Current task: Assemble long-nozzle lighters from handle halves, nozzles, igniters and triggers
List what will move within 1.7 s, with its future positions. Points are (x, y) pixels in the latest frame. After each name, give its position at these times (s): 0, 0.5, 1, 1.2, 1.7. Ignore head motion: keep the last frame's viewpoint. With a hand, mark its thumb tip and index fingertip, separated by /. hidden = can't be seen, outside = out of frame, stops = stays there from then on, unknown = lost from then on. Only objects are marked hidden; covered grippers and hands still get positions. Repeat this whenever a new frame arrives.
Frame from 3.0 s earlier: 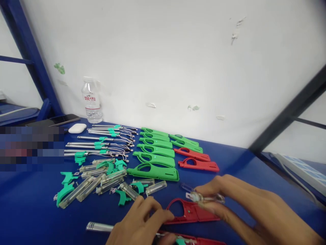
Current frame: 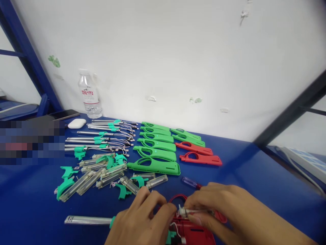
right hand: (193, 212)/(189, 229) (195, 211)/(196, 236) (195, 214)/(191, 234) (195, 213)/(190, 228) (197, 213)/(192, 233)

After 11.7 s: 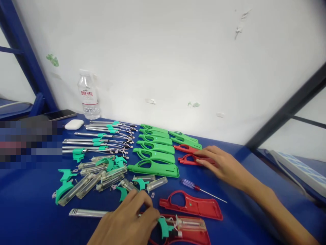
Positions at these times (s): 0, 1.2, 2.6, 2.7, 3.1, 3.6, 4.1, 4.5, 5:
red handle cover half: (194, 206) (190, 202) (181, 229) (180, 230) (178, 229) (177, 230) (177, 230) (180, 229) (186, 227)
right hand: (199, 157)/(192, 156) (190, 203)/(178, 201) (185, 236)/(171, 216) (184, 237)/(170, 216) outside/(167, 214) outside/(167, 216) outside/(168, 216) outside/(173, 216) (190, 240)/(175, 209)

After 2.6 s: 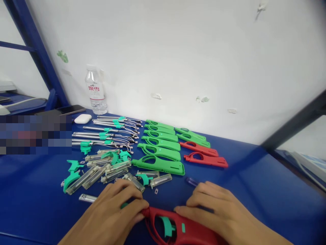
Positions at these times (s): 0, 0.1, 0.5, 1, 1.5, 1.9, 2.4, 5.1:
red lighter body with metal nozzle and green trigger: (155, 223) (155, 223) (155, 223) (154, 224) (154, 225) (156, 226) (162, 221) (154, 232)
left hand: (140, 205)/(149, 209) (140, 205)/(148, 209) (135, 208)/(146, 210) (134, 206)/(145, 208) (133, 203)/(143, 213) (139, 204)/(145, 214) (144, 207)/(155, 205) unknown
right hand: (188, 236)/(174, 213) (187, 237)/(173, 213) outside/(170, 211) outside/(170, 213) outside/(171, 213) outside/(176, 214) (193, 242)/(179, 207) (188, 241)/(195, 244)

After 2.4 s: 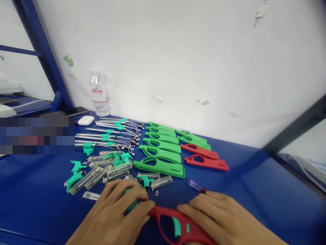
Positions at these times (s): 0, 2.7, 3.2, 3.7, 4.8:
red lighter body with metal nozzle and green trigger: (162, 223) (154, 234) (151, 234) (149, 227) (149, 227)
red handle cover half: (190, 229) (181, 235) (176, 234) (174, 230) (174, 230)
right hand: (193, 244)/(179, 209) (188, 243)/outside (185, 231)/(200, 235) (203, 194)/(210, 220) (224, 169)/(219, 181)

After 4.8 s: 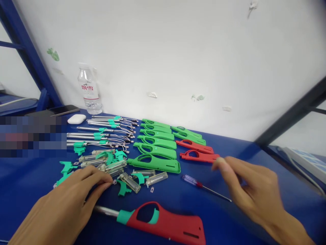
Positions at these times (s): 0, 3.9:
small screwdriver with purple handle: (200, 185) (261, 214)
right hand: (217, 163)/(213, 175) (246, 218)/(267, 196)

